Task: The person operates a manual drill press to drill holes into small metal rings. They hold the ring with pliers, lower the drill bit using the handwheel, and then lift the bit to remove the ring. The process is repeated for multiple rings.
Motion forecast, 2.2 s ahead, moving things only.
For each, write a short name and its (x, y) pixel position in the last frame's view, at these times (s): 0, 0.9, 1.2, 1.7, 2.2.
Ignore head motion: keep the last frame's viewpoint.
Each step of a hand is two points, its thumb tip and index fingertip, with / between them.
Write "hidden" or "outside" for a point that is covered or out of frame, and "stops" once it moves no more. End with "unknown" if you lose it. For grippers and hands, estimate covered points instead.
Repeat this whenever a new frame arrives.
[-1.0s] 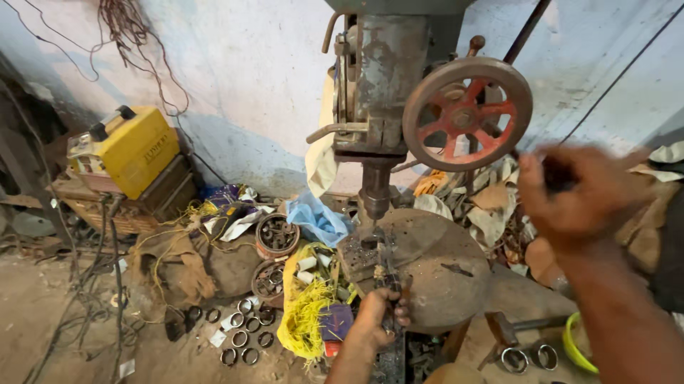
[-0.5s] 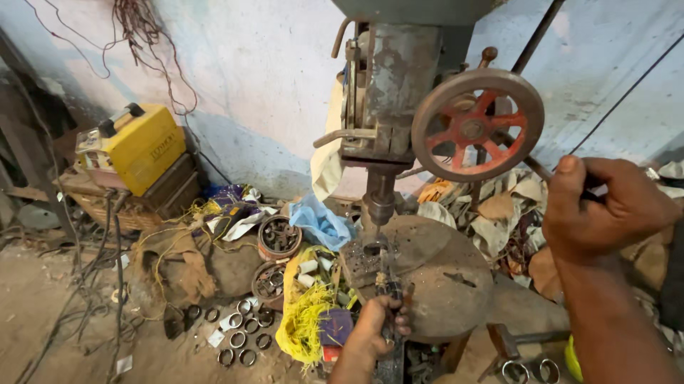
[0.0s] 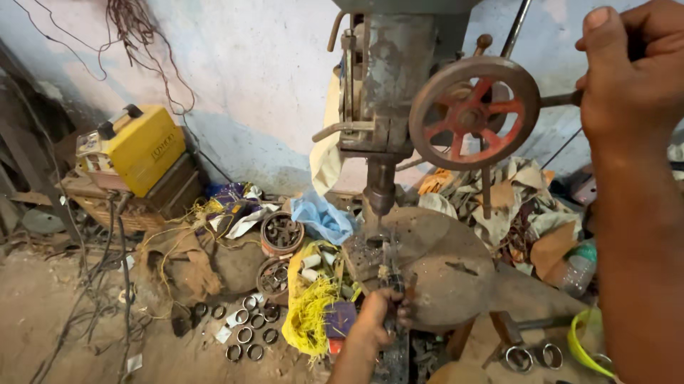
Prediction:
drill press feed lever with black knobs: (559, 100) hidden hidden (561, 116) hidden
metal pliers: (391, 277) (387, 317) (378, 319) (353, 352) outside
small metal ring: (375, 242) (367, 281) (357, 280) (329, 302) (347, 347)
left hand: (410, 280)/(413, 283) (405, 318)/(418, 307) (391, 327)/(404, 313) (370, 363)/(379, 352) outside
right hand: (606, 39)/(602, 52) outside outside outside outside

